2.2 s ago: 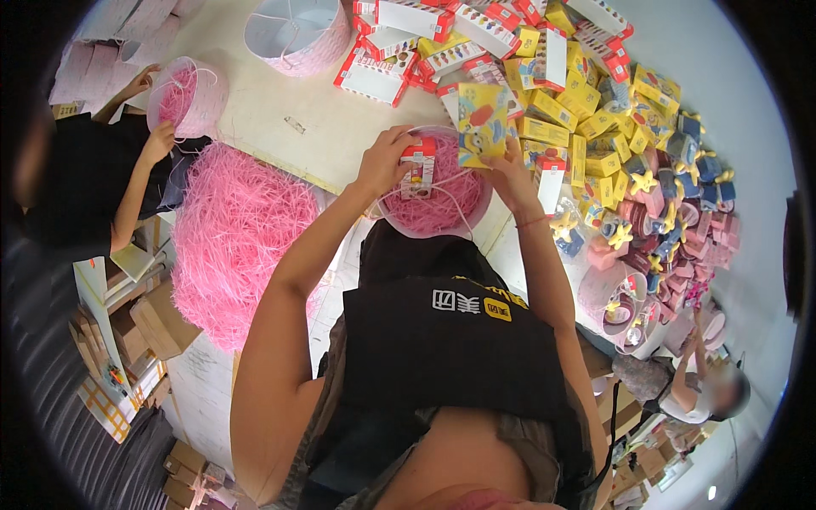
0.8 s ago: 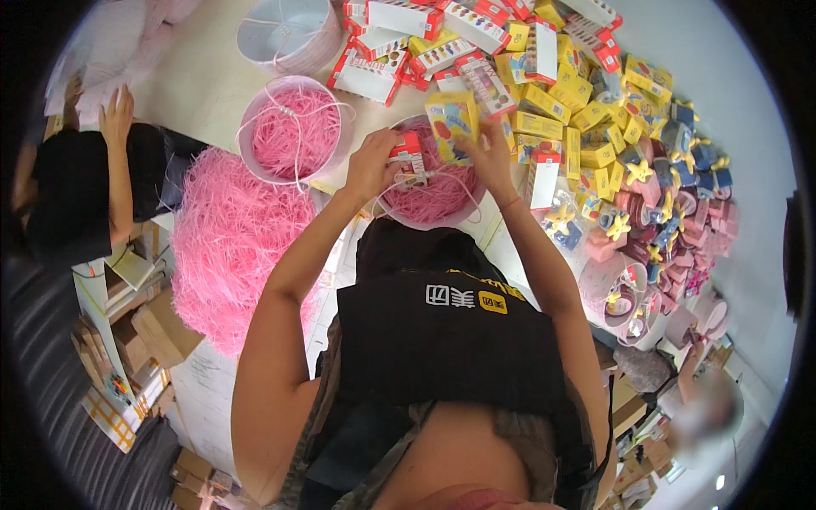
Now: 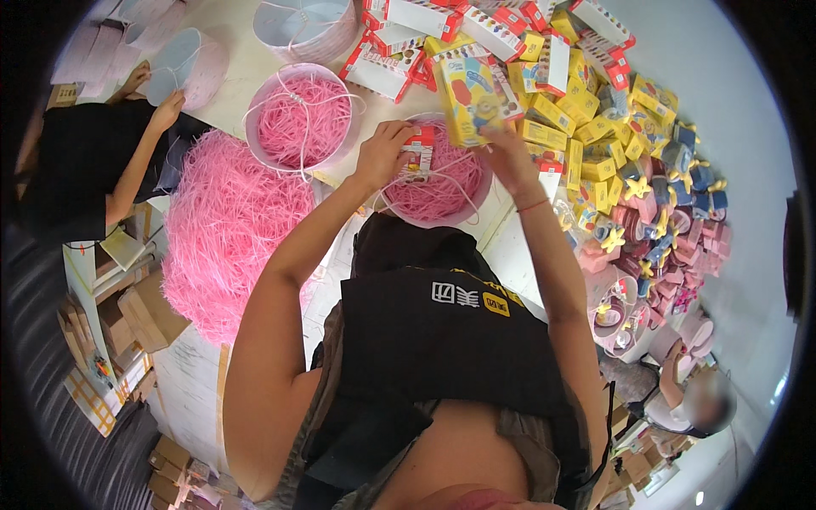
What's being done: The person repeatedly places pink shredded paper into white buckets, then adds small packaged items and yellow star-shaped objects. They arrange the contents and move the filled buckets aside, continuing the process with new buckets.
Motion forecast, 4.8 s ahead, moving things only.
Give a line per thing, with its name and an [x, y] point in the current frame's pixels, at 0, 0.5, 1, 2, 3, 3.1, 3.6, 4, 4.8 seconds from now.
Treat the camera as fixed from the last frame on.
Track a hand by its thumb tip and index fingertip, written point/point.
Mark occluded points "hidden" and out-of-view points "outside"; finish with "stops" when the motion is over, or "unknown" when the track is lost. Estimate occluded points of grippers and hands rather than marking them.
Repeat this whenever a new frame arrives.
pink gift bucket with shredded paper: [435, 172] [435, 172] [435, 172] [466, 195] [459, 186] [459, 186] [459, 186] [447, 186] [471, 184]
red and white chocolate box: [417, 150] [412, 153] [416, 143] [453, 166] [459, 160] stops
yellow cartoon snack box: [468, 96] [467, 141] [449, 154] [487, 177] stops
blue packet with yellow star: hidden hidden hidden [606, 240] [454, 211] [450, 206] [439, 200] [430, 208] [437, 196]
left hand: [409, 156]/[415, 132] [405, 157]/[410, 133] [406, 154]/[412, 130] [436, 168]/[449, 143] [431, 227]/[454, 187] [424, 213]/[453, 187] [429, 207]/[439, 183] [424, 207]/[422, 189] [455, 178]/[444, 168]
right hand: [473, 131]/[477, 115] [454, 170]/[474, 143] [453, 154]/[464, 140] [606, 229]/[611, 237] [451, 231]/[470, 187] [439, 226]/[454, 190] [440, 211]/[451, 198] [624, 233]/[615, 235] [468, 248]/[464, 208]

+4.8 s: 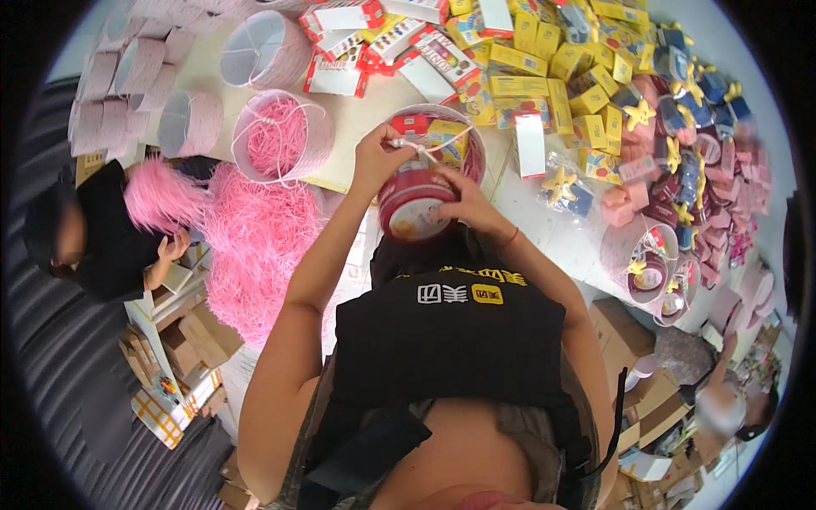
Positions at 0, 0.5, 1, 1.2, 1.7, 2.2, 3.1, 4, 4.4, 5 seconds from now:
pink gift bucket with shredded paper: [433, 153] [420, 154] [420, 154] [428, 159] [423, 168] [429, 168] [442, 177] [589, 275] [601, 273] [595, 260]
pink gift bucket with shredded paper: [281, 136] [281, 136] [281, 136] [281, 136] [281, 136] [281, 136] [281, 136] [281, 136] [353, 151] [418, 158]
red and white chocolate box: [409, 126] [409, 126] [409, 126] [409, 126] [409, 126] [409, 126] [439, 140] [598, 254] [605, 251] hidden
yellow cartoon snack box: [446, 140] [446, 140] [446, 140] [446, 140] [446, 140] [446, 140] [470, 161] [617, 270] [627, 262] hidden
blue packet with yellow star: [405, 174] [402, 164] [409, 167] [411, 165] [391, 177] [391, 177] [405, 182] [574, 276] [589, 271] hidden
round maroon Costa tin: [418, 204] [426, 163] [427, 179] [435, 181] [442, 187] [443, 192] [449, 197] [597, 296] [604, 293] [595, 282]
left hand: [415, 151]/[402, 144] [427, 203]/[430, 190] [412, 189]/[408, 185] [415, 189]/[413, 176] [444, 196]/[430, 169] [434, 203]/[432, 177] [398, 201]/[392, 174] [466, 184]/[461, 157] [412, 188]/[402, 166] [386, 157]/[369, 119]
right hand: [434, 217]/[427, 178] [444, 170]/[454, 135] [449, 183]/[430, 155] [445, 182]/[433, 157] [470, 177]/[458, 151] [472, 167]/[476, 168] [478, 213]/[502, 197] [614, 309]/[618, 303] [621, 306]/[624, 308] [463, 83]/[481, 65]

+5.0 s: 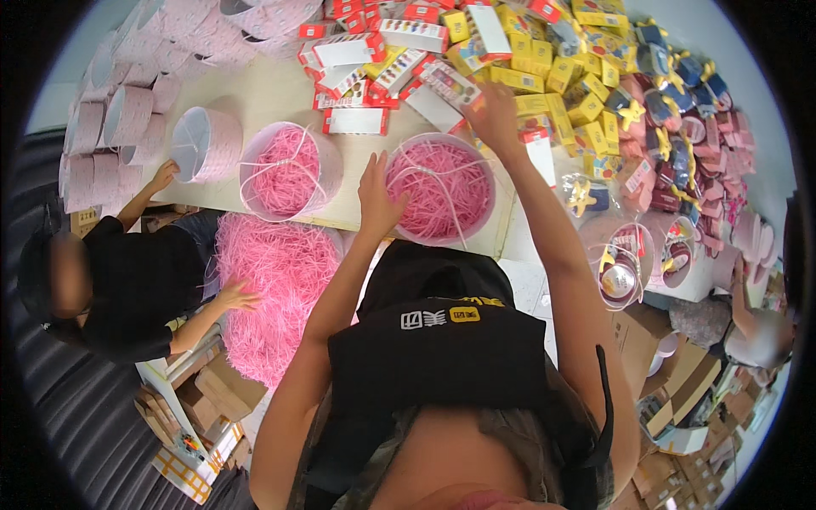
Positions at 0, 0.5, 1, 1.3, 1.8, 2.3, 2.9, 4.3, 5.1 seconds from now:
pink gift bucket with shredded paper: [440, 189] [425, 188] stops
red and white chocolate box: [450, 84] [470, 96] [415, 173] [415, 168] [414, 163] [410, 163] [410, 161] [396, 153] [400, 157]
yellow cartoon snack box: [481, 123] [481, 123] [481, 123] [481, 123] [479, 118] [479, 109] [488, 172] [427, 156] [448, 155]
left hand: [407, 191]/[386, 156] [429, 206]/[435, 193] [414, 214]/[416, 206] [412, 178]/[406, 156] [410, 172]/[409, 142] [407, 174]/[405, 143] [408, 168]/[406, 140] [395, 170]/[396, 139] [395, 171]/[387, 140]
right hand: [469, 109]/[483, 89] [470, 116]/[491, 93] [414, 193]/[422, 168] [412, 189]/[414, 175] [472, 122]/[482, 111] [481, 114]/[500, 80] [512, 131]/[490, 119] [443, 169]/[430, 150] [635, 189]/[652, 196]

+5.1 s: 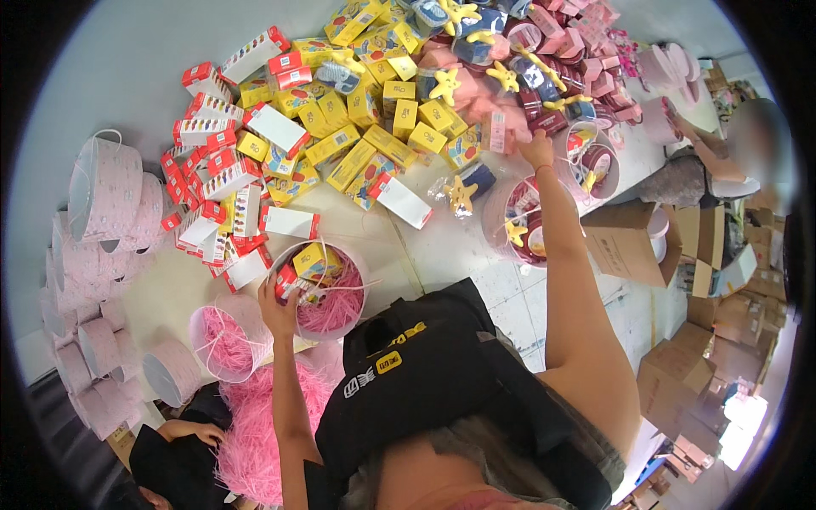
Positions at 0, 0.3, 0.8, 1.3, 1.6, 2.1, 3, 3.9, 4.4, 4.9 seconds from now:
small pink wrapped packet: hidden [529, 135] [319, 302] [329, 302] [323, 309] [323, 309] [323, 309] [330, 310] [333, 311] [326, 321]
round maroon Costa tin: hidden hidden hidden hidden hidden hidden [320, 281] [339, 294] [341, 285] [346, 281]
left hand: [296, 290]/[273, 271] [286, 295]/[264, 282] [294, 307]/[269, 291] [314, 308]/[300, 299] [323, 314]/[306, 305] [305, 319]/[283, 312] [302, 302]/[301, 290] [335, 303]/[320, 284] [335, 314]/[319, 289] [317, 308]/[306, 291]
right hand: [514, 139]/[536, 131] [525, 133]/[547, 127] [340, 300]/[321, 271] [334, 300]/[321, 290] [364, 247]/[353, 236] [552, 130]/[543, 108] [341, 288]/[328, 246] [341, 296]/[326, 270] [348, 282]/[338, 264] [345, 268]/[349, 266]

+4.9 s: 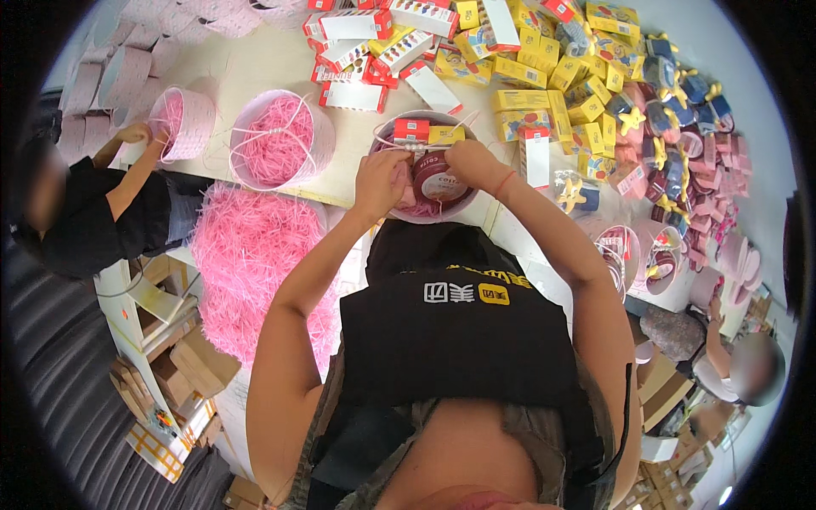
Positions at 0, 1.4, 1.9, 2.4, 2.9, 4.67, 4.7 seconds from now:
pink gift bucket with shredded paper: [425, 166] [474, 201] [518, 236] [570, 239] [612, 252] [618, 232] [618, 232]
filled pink gift bucket: [659, 258] [659, 258] [647, 257] [654, 288] [669, 287] hidden hidden
red and white chocolate box: [411, 131] [460, 169] [507, 213] [565, 217] [613, 235] [626, 211] [626, 211]
yellow cartoon snack box: [446, 135] [486, 171] [519, 199] [572, 206] [617, 226] [642, 212] [642, 212]
small pink wrapped packet: [404, 194] [457, 223] [508, 262] [559, 261] [606, 273] [612, 245] [612, 245]
round maroon Costa tin: [441, 177] [479, 202] [510, 227] [564, 232] [610, 249] [632, 238] [632, 238]
left hand: [401, 177]/[409, 154] [442, 192]/[434, 168] [487, 254]/[476, 223] [543, 257]/[534, 232] [594, 229]/[594, 209] [503, 203]/[499, 200] [483, 217]/[481, 213]
right hand: [451, 166]/[454, 168] [584, 270]/[569, 261] [632, 280]/[635, 276] [637, 309]/[640, 302] [648, 314]/[641, 308] [595, 270]/[595, 265] [586, 263]/[587, 257]

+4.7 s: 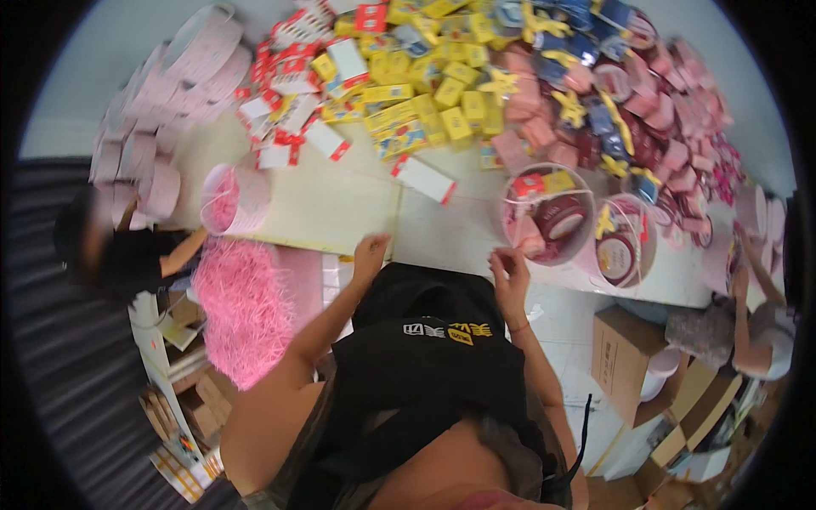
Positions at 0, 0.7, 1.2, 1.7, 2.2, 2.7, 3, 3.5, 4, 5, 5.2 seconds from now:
pink gift bucket with shredded paper: [235, 199] [236, 204] [335, 216] [343, 217] stops
red and white chocolate box: [425, 178] [414, 197] [359, 194] [322, 205] [323, 207] [317, 208] stops
yellow cartoon snack box: [400, 139] [400, 139] [400, 139] [400, 139] [407, 143] [396, 155] [381, 156] [327, 149] [320, 171] [323, 169] [333, 205]
left hand: [385, 237]/[385, 234] [266, 224]/[262, 216] [331, 221]/[325, 191] [316, 227]/[314, 207] [319, 215]/[314, 192] [315, 216]/[311, 193] [315, 216]/[311, 194] [317, 214]/[312, 195] [318, 213]/[314, 192] [325, 227]/[313, 193] [323, 227]/[312, 192]
right hand: [495, 259]/[498, 253] [413, 184]/[412, 181] [355, 186]/[360, 172] [327, 212]/[334, 193] [410, 149]/[404, 135] [408, 140]/[405, 135] [383, 151]/[394, 132] [343, 162]/[357, 145] [336, 189]/[340, 169] [335, 185]/[336, 145] [349, 207]/[349, 180]

